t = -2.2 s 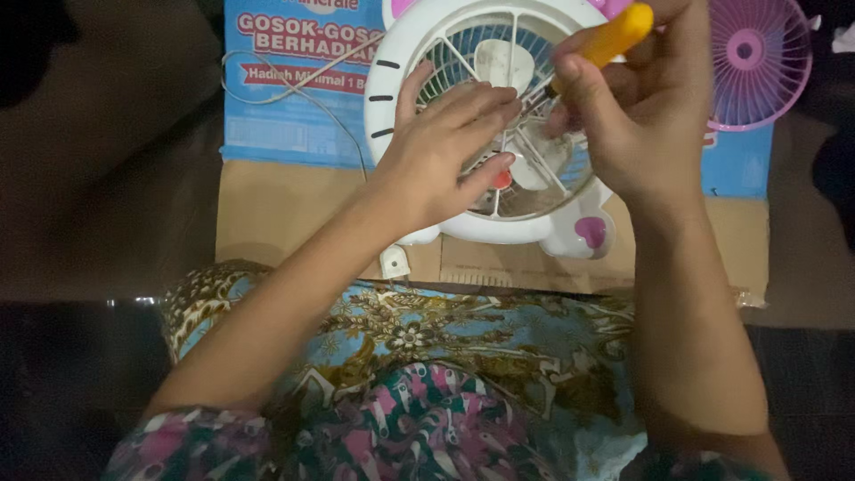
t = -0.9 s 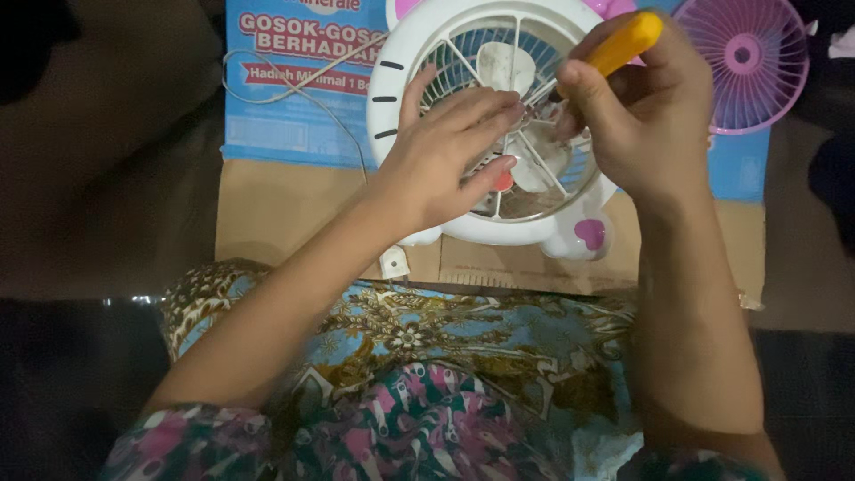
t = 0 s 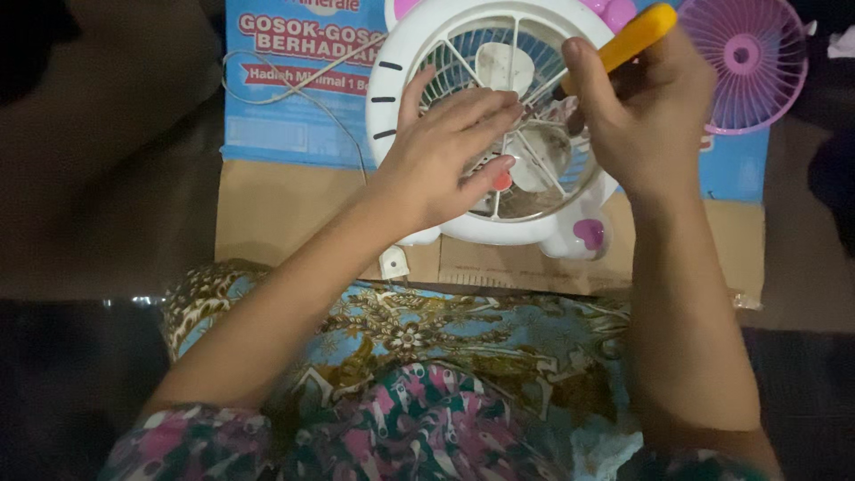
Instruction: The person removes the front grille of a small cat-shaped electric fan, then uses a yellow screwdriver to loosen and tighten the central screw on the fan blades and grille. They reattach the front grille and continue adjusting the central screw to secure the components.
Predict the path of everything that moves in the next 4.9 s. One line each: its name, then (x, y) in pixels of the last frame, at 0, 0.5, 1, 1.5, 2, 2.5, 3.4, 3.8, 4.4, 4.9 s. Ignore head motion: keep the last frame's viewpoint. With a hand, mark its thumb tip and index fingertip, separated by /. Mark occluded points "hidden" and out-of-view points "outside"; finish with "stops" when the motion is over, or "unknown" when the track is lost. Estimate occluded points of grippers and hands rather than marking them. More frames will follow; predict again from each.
yellow-handled screwdriver: (612, 55) (585, 109) (525, 166) (620, 75) (602, 72) (588, 77) (591, 67) (592, 76) (587, 93) (581, 88)
right hand: (570, 45)/(589, 46) (603, 66)/(637, 18) (530, 190)/(542, 136) (662, 52)/(648, 61) (632, 56)/(634, 57) (616, 65)/(623, 65) (607, 66)/(655, 11) (619, 60)/(621, 31) (643, 60)/(596, 47) (644, 67)/(592, 65)

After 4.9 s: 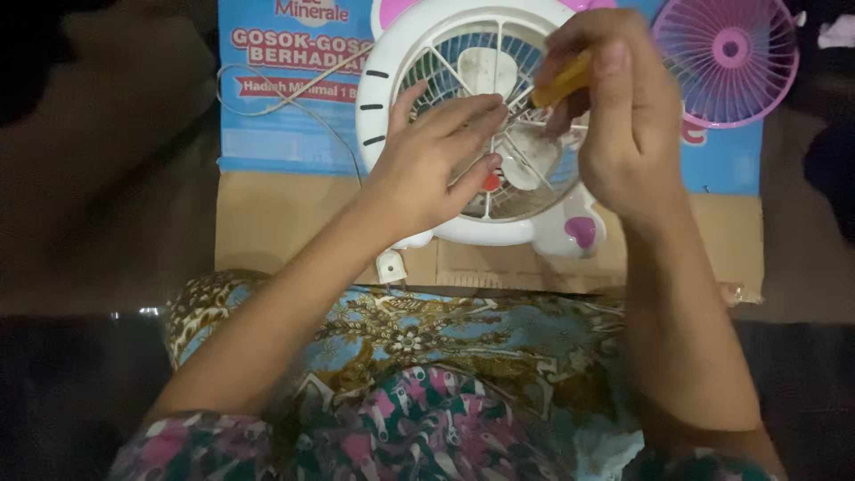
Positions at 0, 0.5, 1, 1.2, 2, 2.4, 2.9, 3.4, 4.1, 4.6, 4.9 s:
yellow-handled screwdriver: (558, 86) (559, 80) (565, 93) (559, 89) (554, 82) (559, 87) (559, 78) (562, 72) (596, 74) (572, 97) (558, 93)
right hand: (618, 62)/(568, 63) (620, 57)/(574, 40) (616, 64)/(603, 66) (617, 63)/(584, 47) (593, 55)/(570, 45) (609, 60)/(590, 35) (619, 34)/(578, 47) (606, 40)/(584, 46) (578, 41)/(609, 63) (592, 69)/(595, 31) (626, 64)/(577, 75)

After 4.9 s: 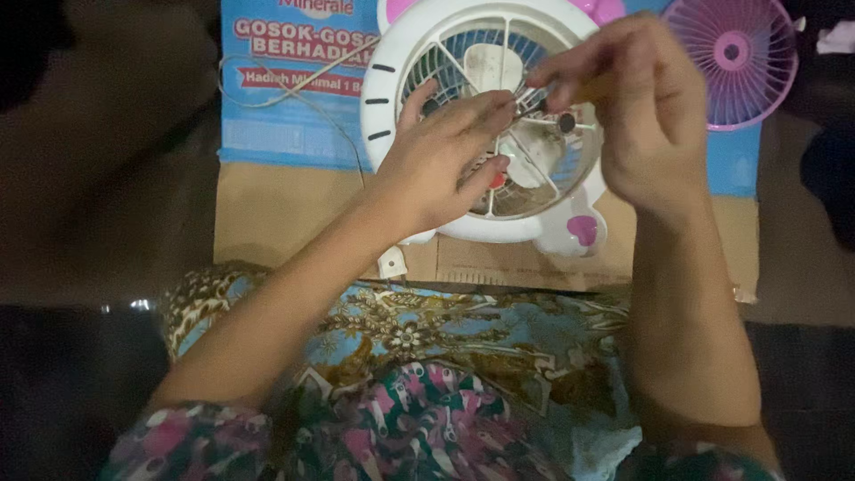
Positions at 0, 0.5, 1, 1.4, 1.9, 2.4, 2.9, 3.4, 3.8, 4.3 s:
yellow-handled screwdriver: (569, 84) (564, 87) (561, 81) (748, 69) (643, 152) (628, 153) (563, 104) (501, 115) (501, 120) (570, 98)
left hand: (500, 165)/(511, 110) (498, 163)/(510, 109) (493, 165)/(503, 113) (491, 169)/(505, 121) (496, 165)/(508, 111) (475, 133)/(479, 81) (462, 133)/(464, 90) (461, 124)/(463, 115) (465, 116)/(456, 116) (436, 74)/(433, 73)
right hand: (639, 54)/(588, 66) (639, 48)/(603, 76) (591, 53)/(579, 36) (824, 32)/(754, 48) (624, 167)/(631, 153) (609, 164)/(627, 151) (522, 100)/(524, 87) (470, 119)/(473, 91) (470, 122)/(472, 83) (533, 91)/(536, 60)

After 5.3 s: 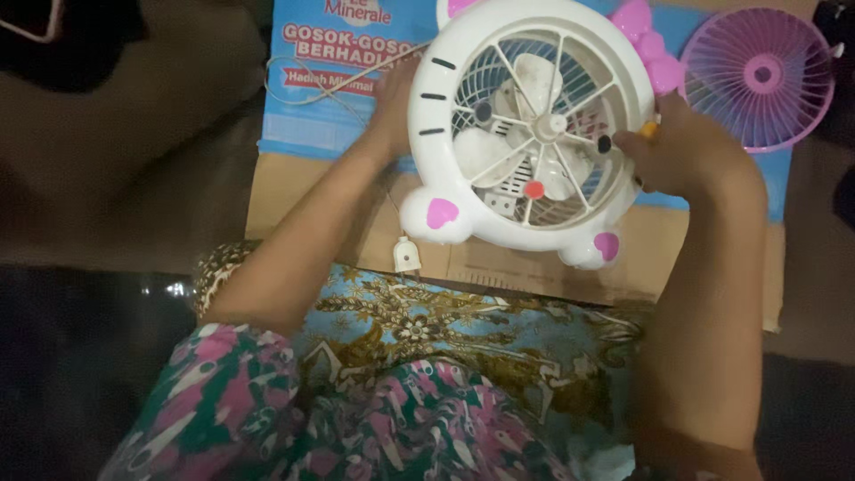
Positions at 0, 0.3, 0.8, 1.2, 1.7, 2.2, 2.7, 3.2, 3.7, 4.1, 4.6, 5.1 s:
yellow-handled screwdriver: (648, 131) (638, 135) (641, 135) (639, 133) (641, 130) (641, 129) (637, 127) (637, 126) (692, 87) (630, 84) (562, 90) (553, 90)
white and pink cat-shaped fan: (549, 128) (543, 132) (547, 134) (528, 128) stops
left hand: (452, 109)/(446, 69) (459, 127)/(456, 92) (458, 110)/(452, 84) (389, 30)/(387, 28) (509, 109)/(512, 96) (515, 122)/(517, 114) (510, 123)/(517, 110) (506, 123)/(538, 79) (508, 126)/(533, 86) (495, 123)/(516, 97) stops
right hand: (618, 142)/(657, 113) (616, 146)/(653, 119) (615, 148)/(654, 121) (609, 138)/(649, 116) (614, 135)/(654, 115) (610, 134)/(658, 107) (607, 132)/(653, 114) (607, 131)/(653, 112) (663, 84)/(683, 72) (698, 68)/(685, 55) (604, 62)/(598, 55) (584, 63)/(581, 56)

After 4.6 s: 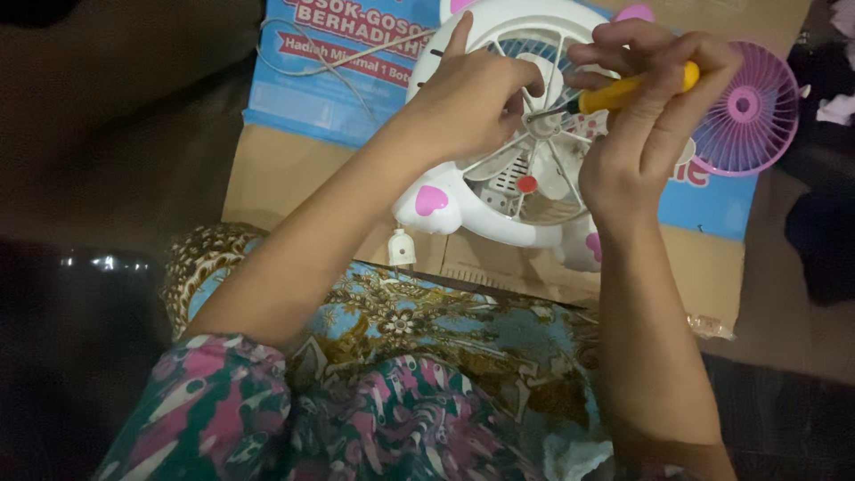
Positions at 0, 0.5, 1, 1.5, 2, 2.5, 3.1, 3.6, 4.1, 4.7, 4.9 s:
yellow-handled screwdriver: (613, 95) (603, 94) (597, 93) (597, 93) (597, 90) (601, 77) (589, 73) (573, 70) stops
left hand: (506, 112)/(532, 98) (512, 112)/(536, 98) (535, 78)/(555, 72) (506, 115)/(522, 108) (510, 119)/(521, 112) (509, 118)/(519, 113) (543, 105)/(568, 62) (552, 98)/(563, 77) (577, 92)/(575, 67) (569, 99)/(581, 62) (573, 86)/(575, 70)
right hand: (667, 73)/(655, 64) (644, 70)/(638, 62) (636, 71)/(634, 61) (631, 72)/(628, 65) (628, 68)/(634, 56) (604, 66)/(641, 34) (587, 78)/(620, 22) (597, 78)/(585, 32) (581, 58)/(599, 30) (594, 62)/(600, 35) (590, 61)/(602, 28)

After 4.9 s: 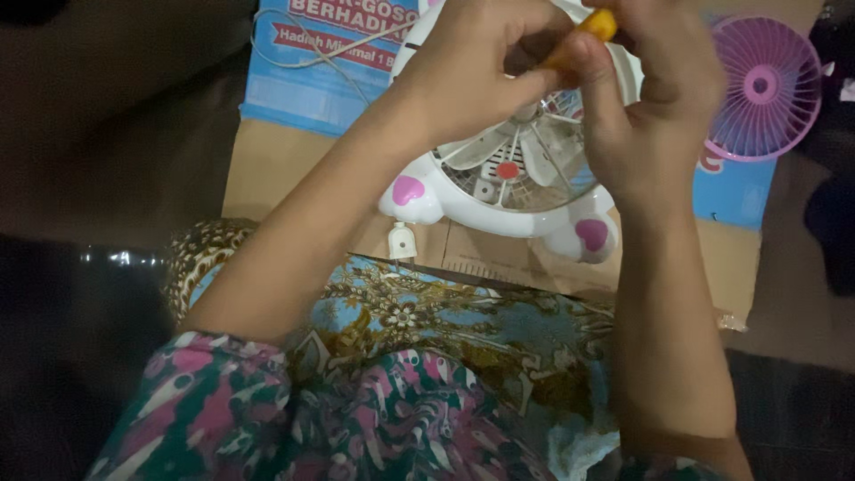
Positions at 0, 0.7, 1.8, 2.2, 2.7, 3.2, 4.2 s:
yellow-handled screwdriver: (572, 49) (568, 49) (575, 68) (558, 74) (557, 60) (571, 55) (571, 58)
left hand: (572, 72)/(573, 55) (568, 74)/(565, 54) (569, 87)/(572, 72) (561, 100)/(556, 68) (542, 91)/(548, 69) (562, 85)/(547, 57) (564, 90)/(566, 65)
right hand: (587, 45)/(599, 9) (579, 43)/(584, 13) (587, 41)/(587, 4) (576, 36)/(566, 20) (568, 33)/(558, 17) (583, 25)/(586, 20) (572, 35)/(579, 29)

